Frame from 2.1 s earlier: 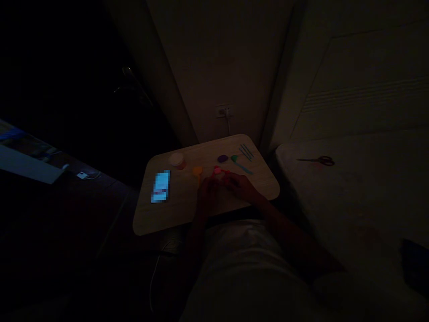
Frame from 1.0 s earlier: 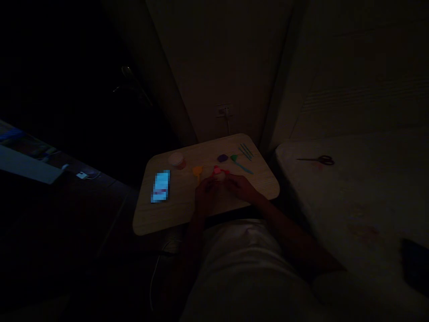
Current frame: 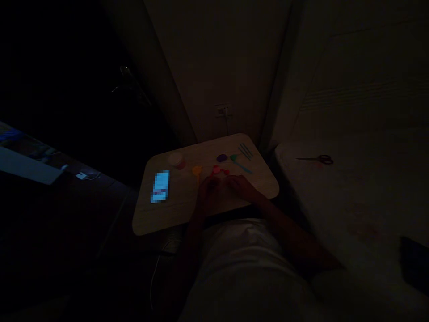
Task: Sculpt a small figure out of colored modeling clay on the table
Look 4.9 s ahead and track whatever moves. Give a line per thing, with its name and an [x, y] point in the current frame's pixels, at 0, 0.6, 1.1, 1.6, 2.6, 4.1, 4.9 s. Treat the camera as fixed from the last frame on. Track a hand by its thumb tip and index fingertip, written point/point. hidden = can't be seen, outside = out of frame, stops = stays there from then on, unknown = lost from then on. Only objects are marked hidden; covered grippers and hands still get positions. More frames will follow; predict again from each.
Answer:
left hand: [220, 186]/[218, 180] [220, 186]/[217, 181] [225, 188]/[222, 183] [223, 185]/[221, 186] [223, 187]/[220, 189] [219, 184]/[220, 186] [223, 187]/[222, 184]

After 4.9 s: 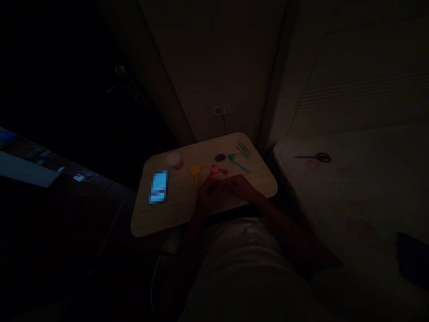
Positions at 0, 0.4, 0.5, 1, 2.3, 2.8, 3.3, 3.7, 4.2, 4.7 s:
left hand: [222, 186]/[221, 183] [220, 185]/[220, 189] [219, 185]/[220, 189] [218, 184]/[218, 189] [217, 183]/[218, 186] [216, 183]/[218, 186] [217, 183]/[218, 187] [216, 183]/[220, 189] [223, 186]/[221, 192] [220, 185]/[218, 188]

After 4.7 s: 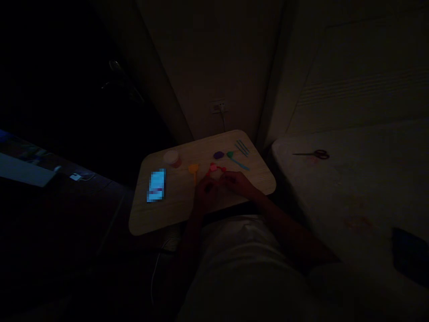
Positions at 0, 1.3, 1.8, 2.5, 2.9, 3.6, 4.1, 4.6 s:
left hand: [219, 183]/[216, 186] [215, 182]/[214, 181] [207, 179]/[207, 177] [213, 177]/[214, 170] [213, 178]/[216, 171] [212, 177]/[212, 171] [213, 178]/[215, 170] [208, 178]/[209, 171]
right hand: [222, 182]/[220, 184] [220, 186]/[218, 184] [219, 180]/[222, 180] [214, 175]/[217, 175] stops

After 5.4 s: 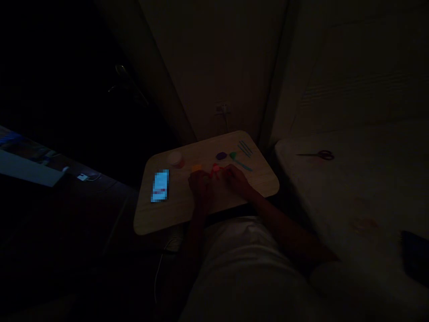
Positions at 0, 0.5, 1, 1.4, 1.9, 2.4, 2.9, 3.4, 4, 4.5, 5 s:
left hand: [206, 185]/[208, 177] [211, 179]/[212, 177] [217, 180]/[220, 175] [218, 180]/[218, 179] [219, 182]/[219, 179] [217, 182]/[220, 184] [218, 181]/[218, 181] [220, 182]/[217, 182] [214, 180]/[217, 185] [213, 180]/[217, 184] [220, 181]/[220, 184]
right hand: [226, 174]/[225, 175] [219, 182]/[217, 179] [218, 179]/[218, 182] [219, 177]/[221, 184] [219, 177]/[224, 185] [220, 175]/[225, 185] [223, 170]/[224, 179] [223, 171]/[223, 180] [222, 172]/[223, 179] [222, 172]/[222, 179] [218, 181]/[218, 181]

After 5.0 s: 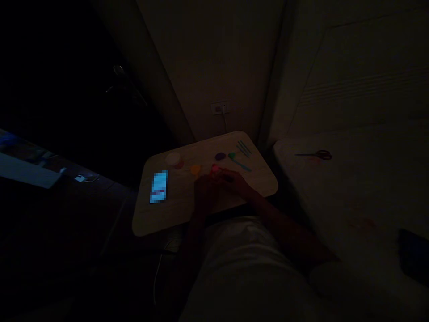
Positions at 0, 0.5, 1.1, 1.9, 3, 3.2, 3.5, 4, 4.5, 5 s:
left hand: [219, 182]/[219, 185] [216, 181]/[216, 181] [214, 180]/[215, 183] [213, 180]/[211, 179] [210, 181]/[209, 180] [210, 181]/[209, 180] [210, 181]/[209, 180] [209, 181]/[209, 180] [212, 180]/[211, 180] [217, 181]/[217, 181]
right hand: [217, 181]/[217, 181] [218, 181]/[218, 179] [217, 184]/[217, 180] [219, 177]/[220, 181] [218, 178]/[220, 178] [220, 176]/[221, 180] [221, 174]/[218, 176] [221, 174]/[218, 178] [218, 179]/[217, 177] [218, 178]/[217, 183]

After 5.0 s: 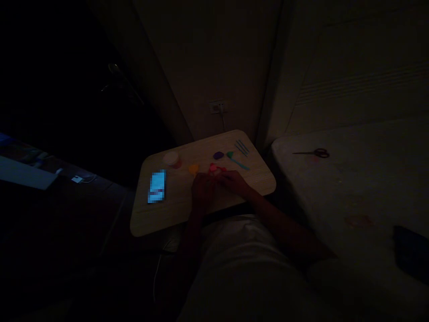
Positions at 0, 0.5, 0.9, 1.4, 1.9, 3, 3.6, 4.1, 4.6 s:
right hand: [217, 177]/[216, 183] [215, 183]/[214, 180] [215, 183]/[213, 178] [223, 170]/[225, 181] [219, 174]/[216, 176] [219, 175]/[219, 174] [219, 176]/[217, 175] stops

